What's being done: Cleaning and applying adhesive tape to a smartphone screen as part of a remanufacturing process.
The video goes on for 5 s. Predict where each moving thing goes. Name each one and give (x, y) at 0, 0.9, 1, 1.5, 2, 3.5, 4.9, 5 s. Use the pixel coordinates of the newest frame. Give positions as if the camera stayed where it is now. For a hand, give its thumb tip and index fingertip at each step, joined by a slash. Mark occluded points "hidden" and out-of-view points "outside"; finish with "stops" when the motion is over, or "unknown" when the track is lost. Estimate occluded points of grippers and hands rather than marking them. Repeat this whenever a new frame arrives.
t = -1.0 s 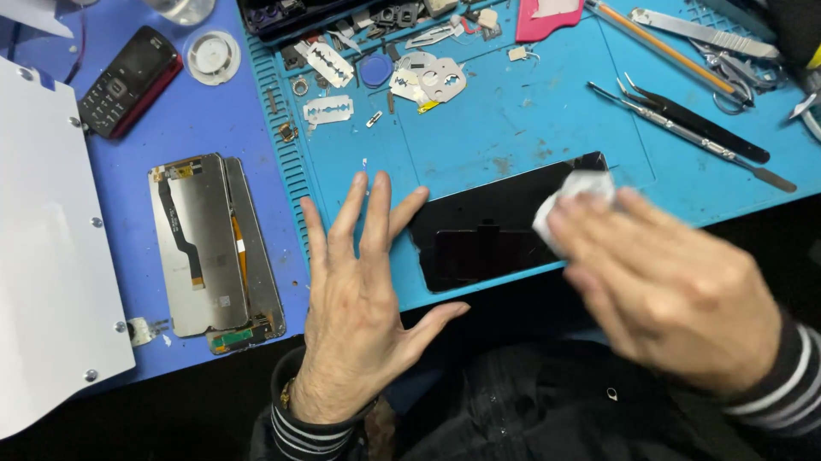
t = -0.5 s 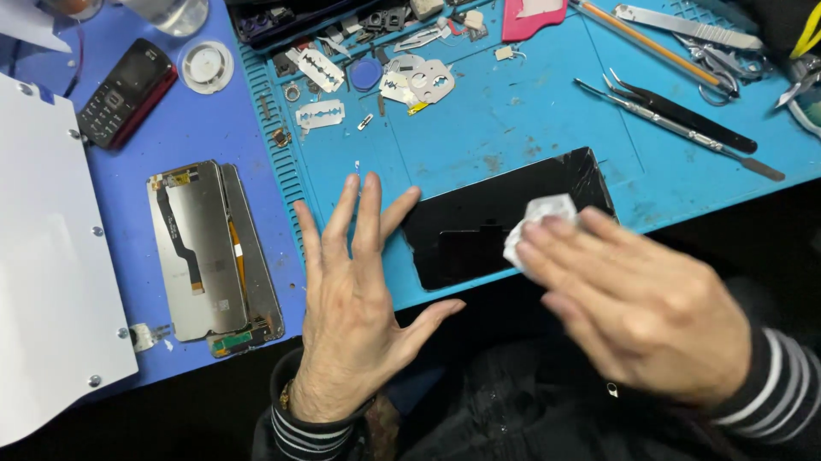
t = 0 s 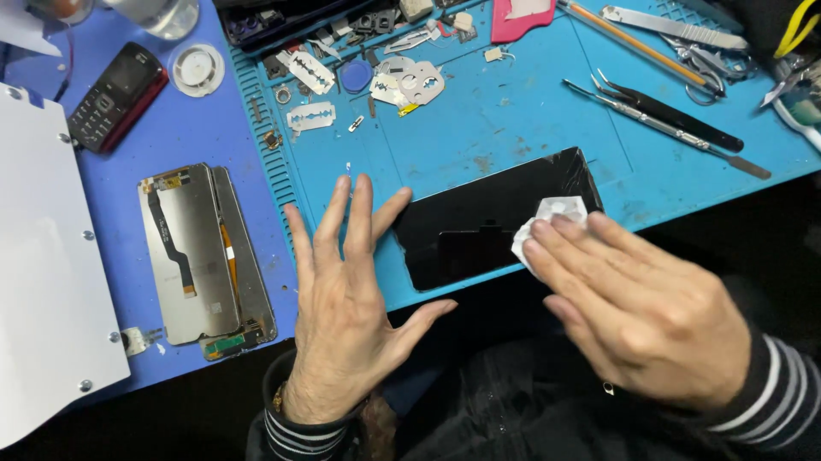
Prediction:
white cleaning wipe: (548, 228) (448, 247) (525, 223) (531, 218) (550, 208) (420, 237) (485, 244) (538, 175)
left hand: (465, 303)/(369, 189) (458, 303)/(366, 191) (461, 305)/(364, 191) (459, 309)/(364, 197) (460, 314)/(371, 198) (455, 304)/(371, 198) (458, 305)/(351, 200) (459, 305)/(351, 201)
right hand: (556, 284)/(529, 233) (458, 320)/(434, 268) (526, 284)/(501, 232) (532, 276)/(509, 227) (549, 263)/(521, 221) (433, 286)/(405, 244) (506, 298)/(476, 250) (528, 244)/(507, 197)

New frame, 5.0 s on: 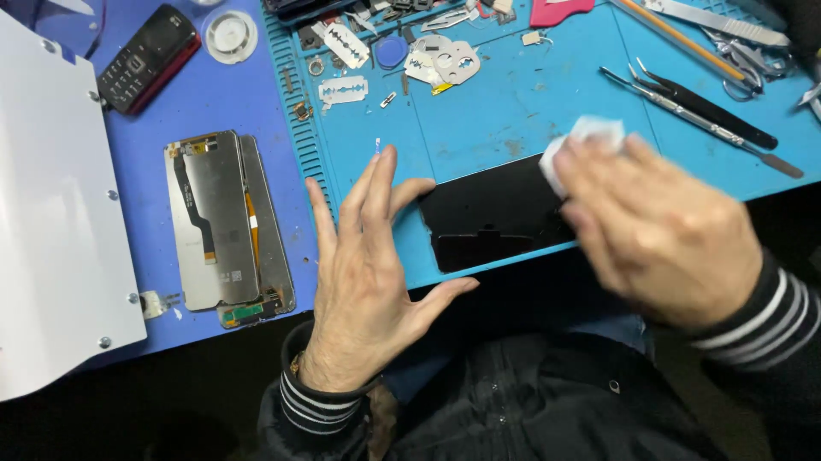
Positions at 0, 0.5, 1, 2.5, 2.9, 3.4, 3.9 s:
white cleaning wipe: (579, 149) (617, 163) (621, 151) (607, 219) (473, 283) (508, 294) (530, 282)
left hand: (485, 279)/(388, 161) (487, 277)/(390, 159) (488, 282)/(393, 163) (494, 302)/(420, 169) (495, 297)/(506, 238) (504, 313)/(513, 308) (532, 320)/(541, 288)
right hand: (562, 219)/(544, 170) (596, 239)/(577, 189) (583, 243)/(567, 190) (634, 211)/(621, 175) (495, 275)/(480, 239) (510, 263)/(506, 257) (540, 304)/(510, 256)

